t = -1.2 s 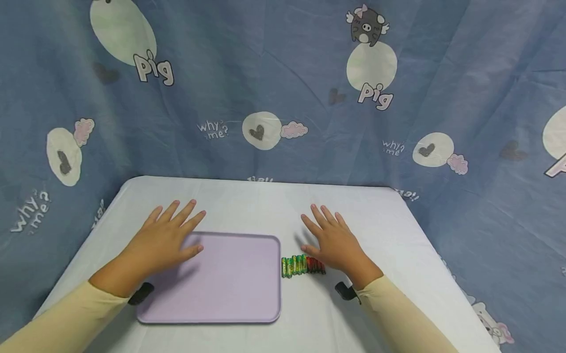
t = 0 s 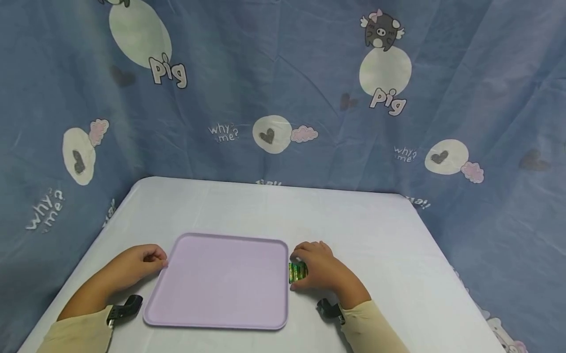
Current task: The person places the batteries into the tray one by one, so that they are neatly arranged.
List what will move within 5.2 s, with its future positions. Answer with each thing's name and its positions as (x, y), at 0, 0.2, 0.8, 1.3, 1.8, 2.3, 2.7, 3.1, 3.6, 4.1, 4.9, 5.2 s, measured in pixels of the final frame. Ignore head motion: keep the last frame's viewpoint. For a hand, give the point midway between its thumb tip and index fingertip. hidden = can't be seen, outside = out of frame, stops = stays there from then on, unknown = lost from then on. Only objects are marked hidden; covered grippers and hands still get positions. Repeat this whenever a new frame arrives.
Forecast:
green and yellow battery: (290, 272) (290, 270) (285, 257) (240, 245) (210, 249) (189, 257) (179, 262) (171, 265) stops
right hand: (283, 271) (282, 272) (276, 258) (233, 247) (204, 252) (183, 259) (175, 267) (165, 270) (162, 269) (172, 258) (248, 253) (269, 260)

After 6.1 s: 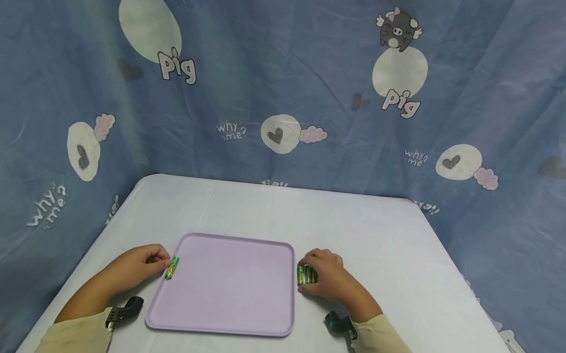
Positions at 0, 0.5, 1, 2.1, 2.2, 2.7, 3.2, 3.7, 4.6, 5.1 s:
green and yellow battery: (301, 276) (301, 274) (296, 269) (249, 263) (244, 261) (218, 257) (198, 254) (190, 260) (176, 268) (177, 269)
right hand: (290, 275) (290, 274) (286, 269) (240, 264) (236, 263) (210, 259) (190, 255) (182, 264) (169, 270) (169, 272)

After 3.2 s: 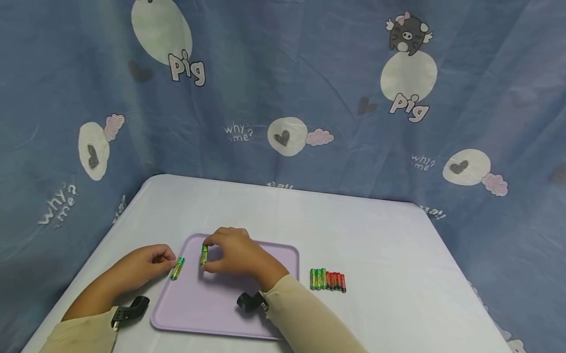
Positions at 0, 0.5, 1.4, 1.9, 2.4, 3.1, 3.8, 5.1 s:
green and yellow battery: (204, 255) (195, 261) (182, 269) (183, 269) (188, 268) stops
right hand: (196, 256) (188, 265) (175, 271) (175, 273) (195, 263) (245, 258) (289, 261) (304, 278)

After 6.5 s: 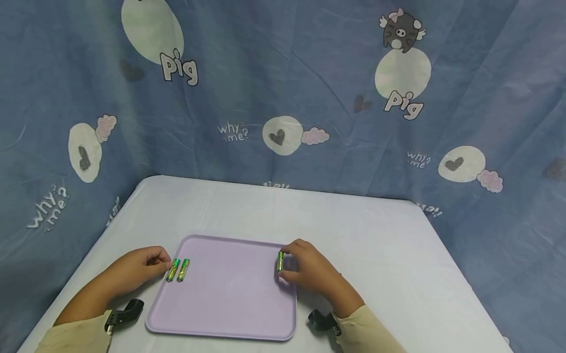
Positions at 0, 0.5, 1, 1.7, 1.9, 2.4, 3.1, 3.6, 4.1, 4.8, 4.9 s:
green and yellow battery: (280, 262) (255, 260) (233, 258) (210, 258) (205, 262) (196, 265) (185, 268) stops
right hand: (271, 262) (246, 261) (225, 260) (202, 260) (197, 263) (188, 266) (178, 270) (177, 271) (180, 269) (226, 271) (236, 268)

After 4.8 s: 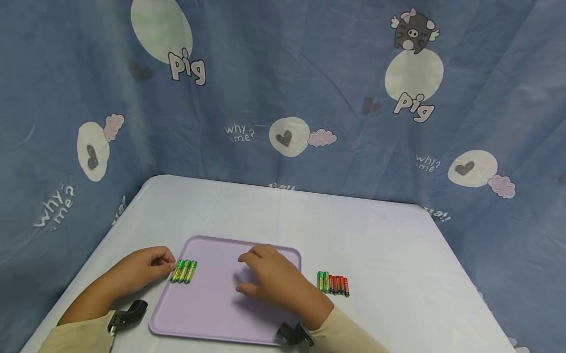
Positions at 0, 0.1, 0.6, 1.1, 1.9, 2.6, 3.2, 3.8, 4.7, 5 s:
green and yellow battery: (320, 281) (320, 281) (320, 281) (320, 281) (321, 279) (316, 276) (300, 267) (268, 258) (222, 253) (213, 259)
right hand: (231, 273) (241, 271) (285, 268) (303, 275) (307, 280) (302, 276) (286, 268) (255, 258) (210, 254) (201, 262)

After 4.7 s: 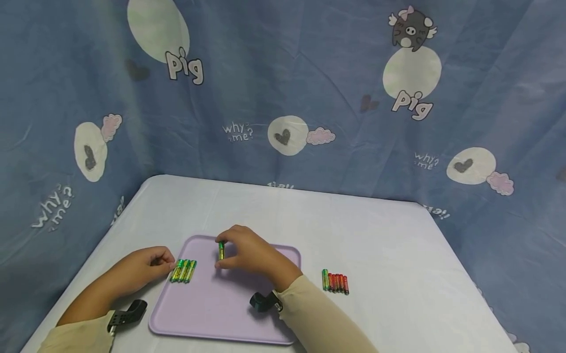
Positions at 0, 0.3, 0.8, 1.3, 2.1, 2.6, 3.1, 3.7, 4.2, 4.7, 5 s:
green and yellow battery: (221, 252) (212, 259) (206, 264) (196, 270) stops
right hand: (209, 254) (201, 262) (194, 269) (183, 275) (180, 275) (201, 264) (265, 251) (315, 266) (316, 279) stops

